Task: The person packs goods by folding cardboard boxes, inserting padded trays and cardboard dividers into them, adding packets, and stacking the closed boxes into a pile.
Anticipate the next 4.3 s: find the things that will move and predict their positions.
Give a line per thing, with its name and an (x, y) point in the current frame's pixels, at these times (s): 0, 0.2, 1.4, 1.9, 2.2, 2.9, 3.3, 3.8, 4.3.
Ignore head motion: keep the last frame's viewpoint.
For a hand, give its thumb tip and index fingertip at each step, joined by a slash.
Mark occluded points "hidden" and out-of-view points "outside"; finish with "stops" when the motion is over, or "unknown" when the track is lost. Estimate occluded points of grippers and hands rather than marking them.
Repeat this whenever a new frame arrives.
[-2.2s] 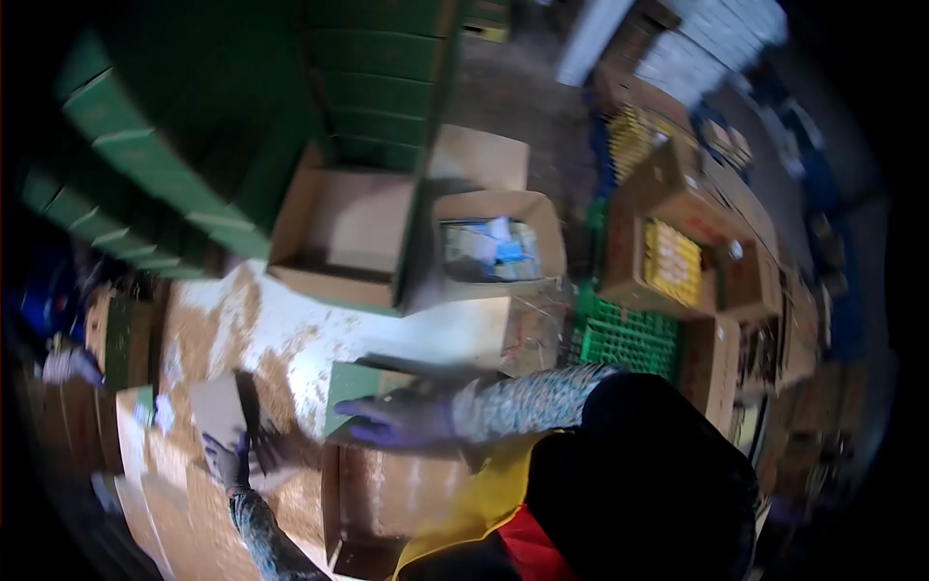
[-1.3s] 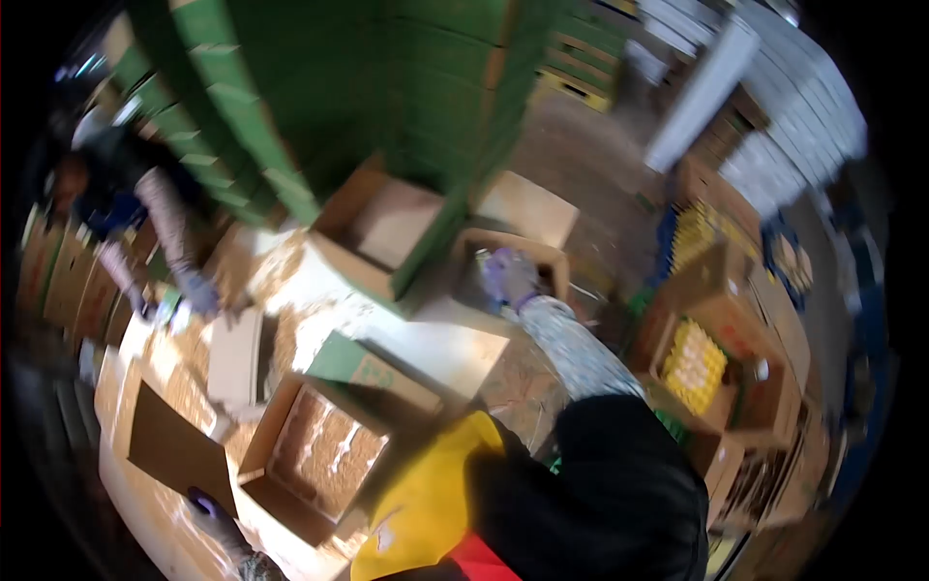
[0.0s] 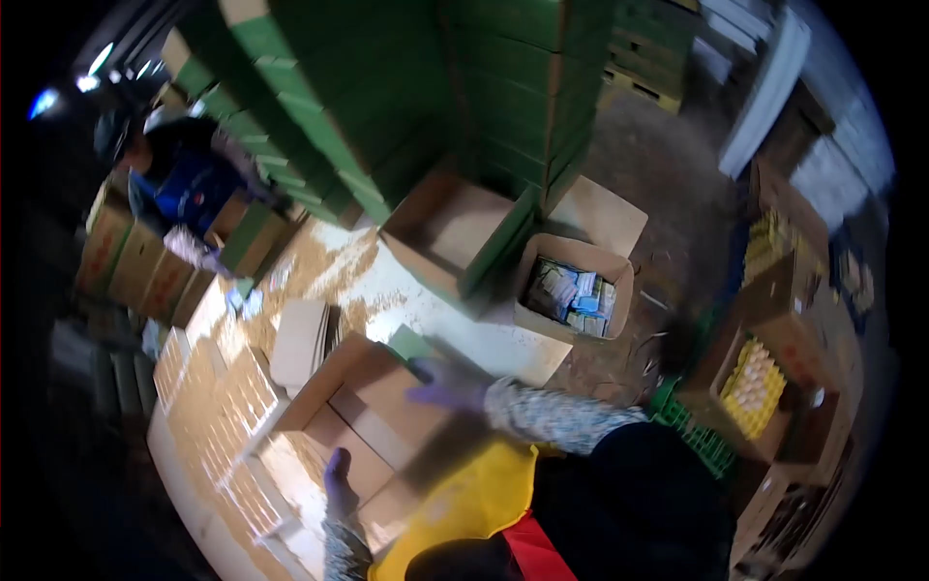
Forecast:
green and brown cardboard box: (370, 428) (341, 365) (437, 225) stops
green and brown cardboard box: hidden hidden (377, 448) (361, 442) (359, 446) (384, 429) (383, 436) (370, 440) (382, 430)
white foam tray with husks: (254, 498) (254, 498) (254, 498) (254, 498) (254, 498) (254, 498) (251, 496) (257, 497) (369, 433)
cardboard divider sheet: (356, 450) (326, 383) (447, 205) stops
left hand: (334, 457)/(337, 447) (324, 411)/(335, 394) (311, 513)/(308, 490) (318, 490)/(306, 482) (345, 494)/(304, 460) (313, 456)/(322, 454) (246, 514)/(254, 513) (238, 534)/(246, 519) (332, 467)/(322, 465)
right hand: (424, 377)/(423, 344) (543, 203)/(538, 177) (386, 406)/(353, 403) (380, 458)/(359, 457) (361, 420)/(335, 390) (381, 370)/(382, 360) (368, 388)/(369, 370) (345, 367)/(352, 365) (352, 350)/(357, 357)

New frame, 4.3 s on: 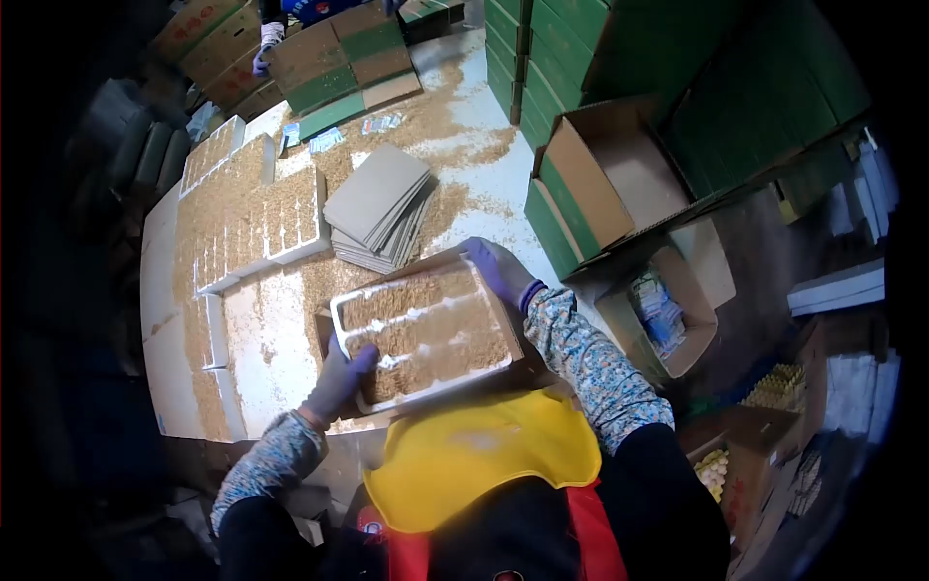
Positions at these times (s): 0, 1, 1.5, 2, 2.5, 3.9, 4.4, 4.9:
green and brown cardboard box: (433, 334) (641, 149) stops
green and brown cardboard box: hidden hidden hidden hidden hidden (449, 326) (401, 363) (400, 352)
cardboard divider sheet: (377, 192) (356, 180) (230, 279) (248, 319) (407, 386) (668, 148) stops
small printed packet: hidden (653, 301) (653, 305) (410, 346) hidden hidden hidden hidden
left hand: (374, 355)/(355, 342) (341, 207)/(342, 193) (215, 314)/(220, 302) (254, 336)/(251, 323) (353, 394)/(362, 371) (415, 378)/(407, 323) (302, 363)/(302, 344) (367, 445)/(364, 403)
right hand: (469, 244)/(461, 251) (655, 302)/(661, 297) (661, 305)/(660, 306) (459, 338)/(447, 322) (441, 341)/(431, 321) (606, 318)/(604, 286) (468, 332)/(422, 315) (439, 360)/(429, 350)

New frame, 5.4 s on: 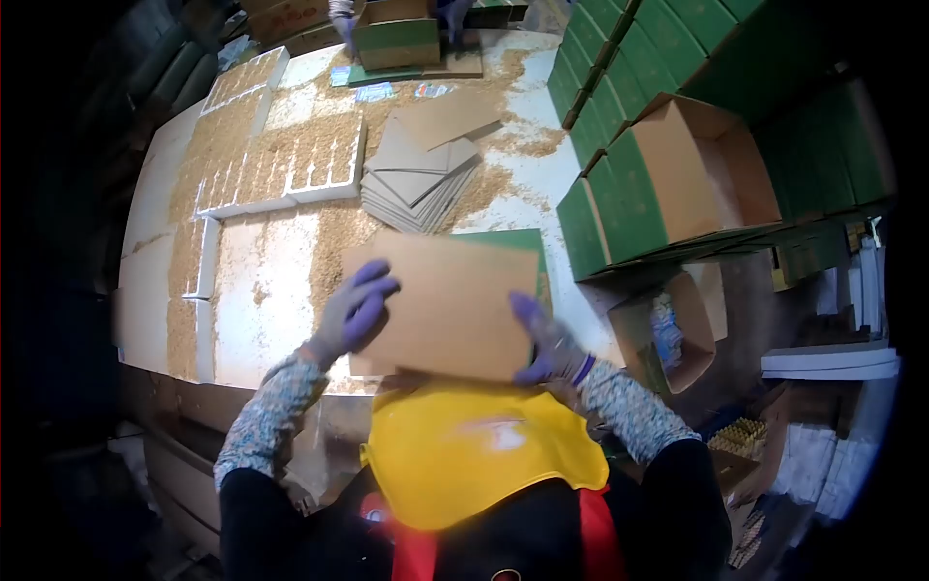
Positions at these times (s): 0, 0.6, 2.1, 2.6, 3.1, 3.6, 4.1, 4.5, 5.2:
green and brown cardboard box: (443, 308) (469, 316) (431, 296) (443, 293) (443, 293) (443, 293) (443, 293) (481, 276) (739, 153)
white foam tray with husks: (327, 157) (325, 149) (441, 312) (439, 291) (439, 291) (439, 291) hidden hidden hidden
cardboard divider sheet: (447, 119) (447, 119) (447, 119) (456, 119) (306, 166) (327, 219) (455, 294) (474, 311) (738, 150)
small printed packet: hidden hidden hidden hidden (673, 312) (475, 286) hidden hidden hidden
left hand: (378, 306)/(389, 284) (324, 176)/(326, 185) (407, 292)/(388, 285) (460, 137)/(444, 120) (289, 185)/(283, 177) (351, 252)/(356, 230) (350, 294)/(356, 280) (389, 270)/(408, 261) (713, 150)/(673, 190)
right hand: (514, 356)/(513, 295) (523, 267)/(531, 225) (526, 238)/(528, 218) (667, 319)/(673, 308) (673, 327)/(682, 325) (521, 274)/(519, 244) (514, 295)/(511, 249) (618, 290)/(612, 263) (771, 240)/(784, 231)

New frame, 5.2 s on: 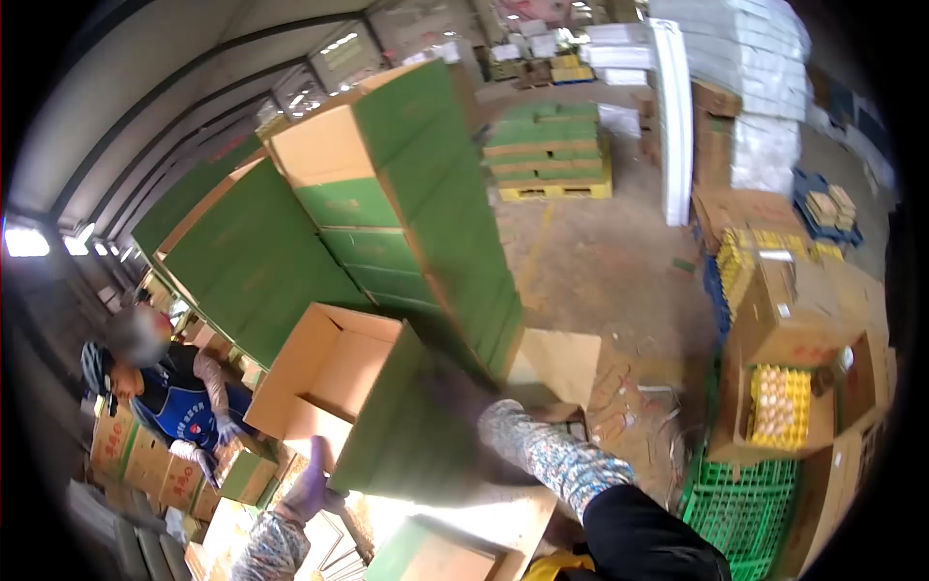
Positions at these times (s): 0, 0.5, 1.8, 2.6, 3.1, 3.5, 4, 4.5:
green and brown cardboard box: (428, 555) (428, 555) (446, 580) outside outside outside outside outside
cardboard divider sheet: (316, 428) (339, 386) stops

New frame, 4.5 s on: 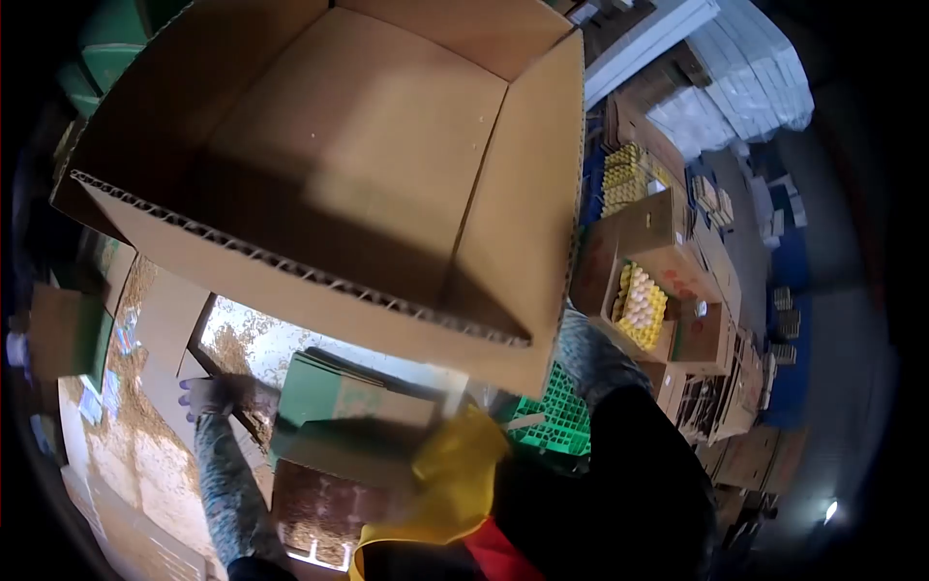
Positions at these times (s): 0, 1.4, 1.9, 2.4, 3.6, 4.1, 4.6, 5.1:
green and brown cardboard box: (341, 501) (341, 501) (343, 512) hidden (288, 43) stops
green and brown cardboard box: hidden hidden hidden (547, 517) outside outside (371, 551) (345, 468)
cardboard divider sheet: (189, 399) (348, 519) (361, 493) hidden hidden hidden hidden hidden
left hand: (210, 379)/(193, 389) (349, 569)/(334, 559) (326, 558)/(316, 536) unknown
right hand: (473, 251)/(468, 245) (358, 520)/(313, 512) (373, 490)/(347, 441) (466, 19)/(411, 12) (337, 505)/(325, 521) (351, 503)/(312, 491) (334, 424)/(311, 412) (360, 416)/(315, 386)

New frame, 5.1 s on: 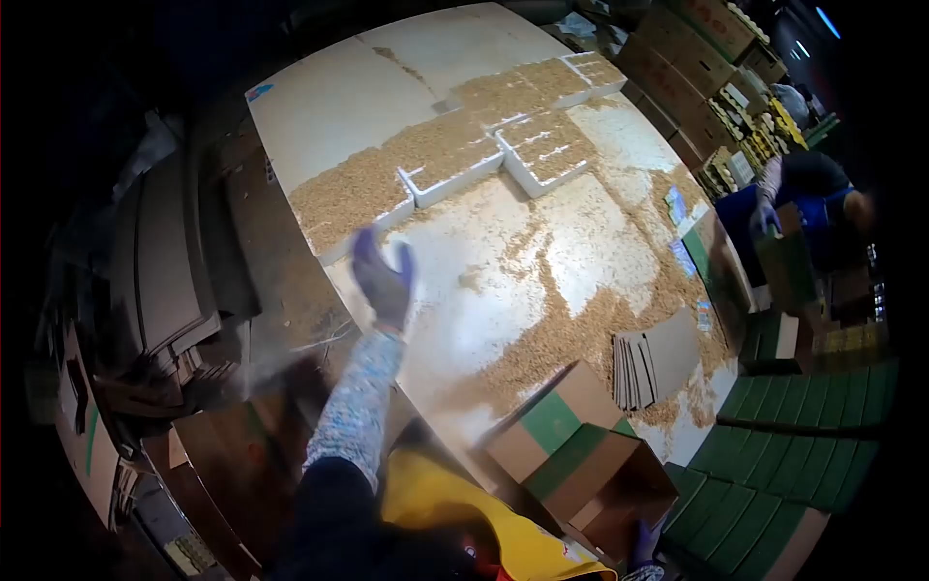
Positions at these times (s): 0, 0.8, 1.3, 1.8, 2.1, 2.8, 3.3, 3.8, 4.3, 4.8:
green and brown cardboard box: (602, 491) (617, 494) (602, 516) (613, 493) (604, 490) (604, 490) (604, 490) (604, 490) (590, 472) (731, 417)
white foam tray with husks: (348, 206) (531, 383) (616, 489) (590, 482) (579, 470) (579, 470) (579, 470) (579, 470) hidden hidden
cardboard divider sheet: (671, 353) (671, 353) (671, 353) (671, 353) (678, 356) (673, 321) (625, 313) (655, 509) (590, 479) (724, 399)
left hand: (411, 262)/(381, 247) (463, 436)/(484, 404) (624, 531)/(646, 488) (624, 528)/(614, 518) (674, 395)/(678, 366) (672, 353)/(673, 344) (614, 354)/(613, 339) (642, 519)/(659, 519) (599, 455)/(589, 417) (701, 479)/(699, 451)
right hand: (641, 524)/(666, 503) (662, 516)/(662, 503) (675, 521)/(668, 507) (667, 527)/(673, 514) (668, 558)/(676, 553) outside outside (679, 547)/(691, 530) (655, 548)/(667, 524) unknown

